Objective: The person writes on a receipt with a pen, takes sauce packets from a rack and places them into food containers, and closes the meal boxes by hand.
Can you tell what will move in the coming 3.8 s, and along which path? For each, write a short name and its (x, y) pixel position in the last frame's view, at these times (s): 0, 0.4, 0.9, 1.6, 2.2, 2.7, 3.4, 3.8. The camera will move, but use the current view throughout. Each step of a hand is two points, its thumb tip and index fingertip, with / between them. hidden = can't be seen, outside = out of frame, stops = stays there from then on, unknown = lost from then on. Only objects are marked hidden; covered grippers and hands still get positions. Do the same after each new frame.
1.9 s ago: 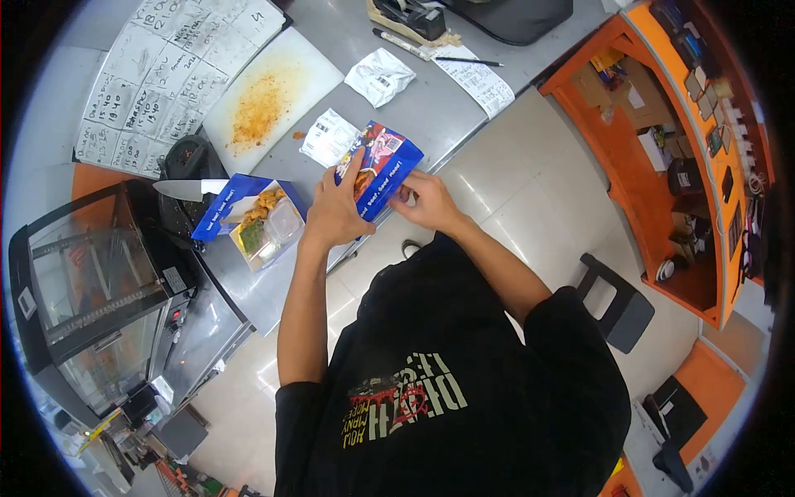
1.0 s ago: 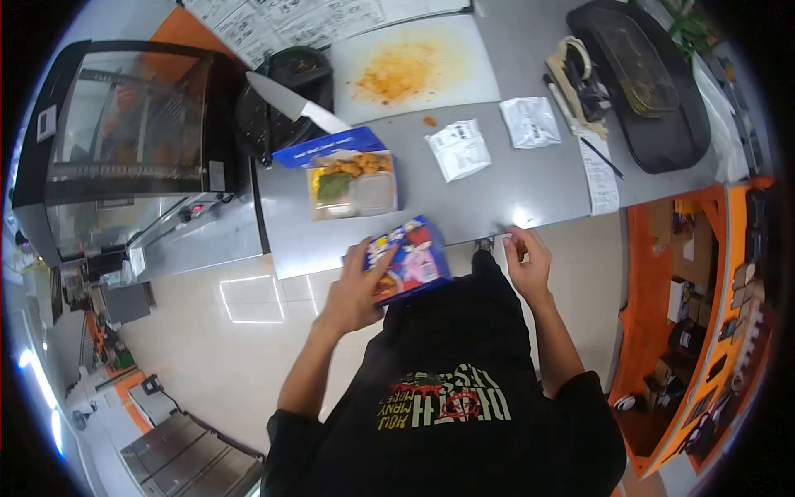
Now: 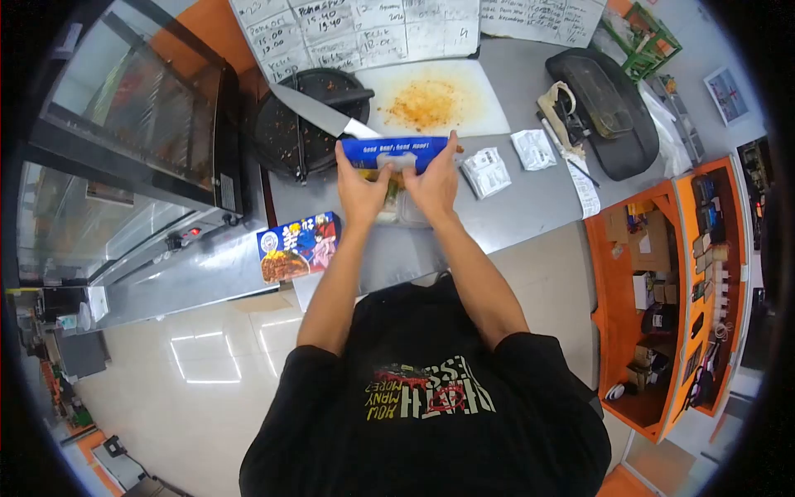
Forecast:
blue illustrated meal box: (395, 176) (399, 184) (400, 215) (422, 255) (418, 260) (424, 253) (427, 247) (428, 245)
left hand: (384, 166)/(335, 142) (369, 179)/(332, 140) (353, 219)/(350, 184) (390, 292)/(380, 258) (376, 296)/(364, 264) (409, 292)/(406, 254) (430, 280)/(439, 239) (444, 278)/(448, 238)
right hand: (412, 165)/(457, 132) (435, 180)/(473, 139) (461, 208)/(458, 178) (471, 268)/(473, 241) (479, 277)/(477, 249) (476, 275)/(475, 247) (455, 281)/(482, 266) (438, 283)/(461, 273)

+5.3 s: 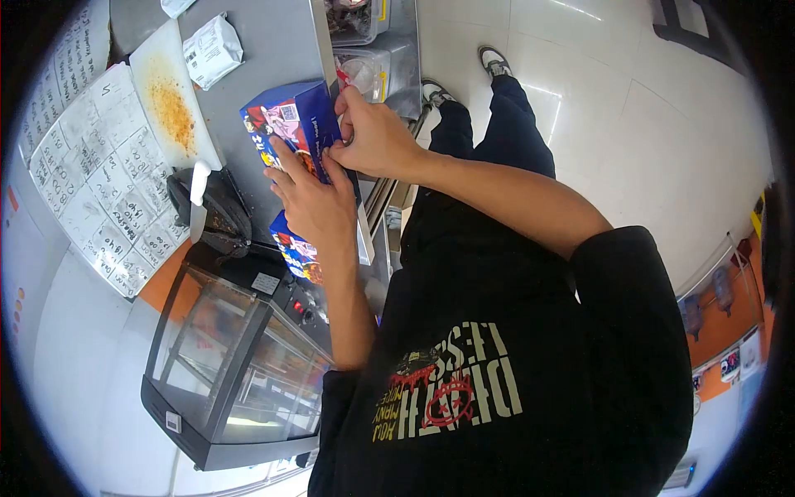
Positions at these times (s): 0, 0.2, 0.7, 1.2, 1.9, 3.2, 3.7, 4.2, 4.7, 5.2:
blue illustrated meal box: (298, 137) (297, 137) (295, 136) (295, 135) (294, 141) (282, 140) (289, 138) (285, 143) (260, 158) (264, 163)
piece of clear tape: hidden hidden hidden hidden hidden hidden hidden hidden (290, 110) (301, 145)
left hand: (326, 153)/(271, 139) (326, 153)/(271, 139) (329, 158)/(272, 140) (325, 150)/(274, 140) (335, 149)/(280, 139) (329, 138)/(276, 147) (329, 153)/(299, 133) (331, 163)/(292, 133) (325, 172)/(243, 159) (320, 176)/(242, 165)

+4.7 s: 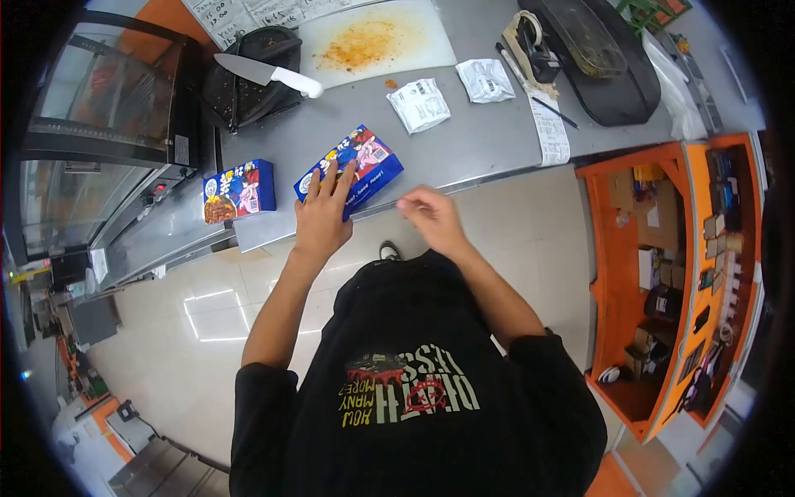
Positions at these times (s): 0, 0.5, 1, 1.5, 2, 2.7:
blue illustrated meal box: (349, 171) (344, 174) (344, 171) (350, 181) (335, 182) (278, 172)
piece of clear tape: (399, 206) (362, 201) (361, 193) hidden hidden hidden
left hand: (342, 219)/(353, 163) (340, 217)/(348, 162) (340, 215)/(346, 158) (323, 220)/(335, 161) (331, 214)/(342, 186) (249, 188)/(256, 175)
right hand: (403, 203)/(403, 204) (362, 197)/(362, 204) (359, 192)/(370, 216) (349, 197)/(363, 202) (381, 215)/(364, 152) (305, 197)/(263, 147)

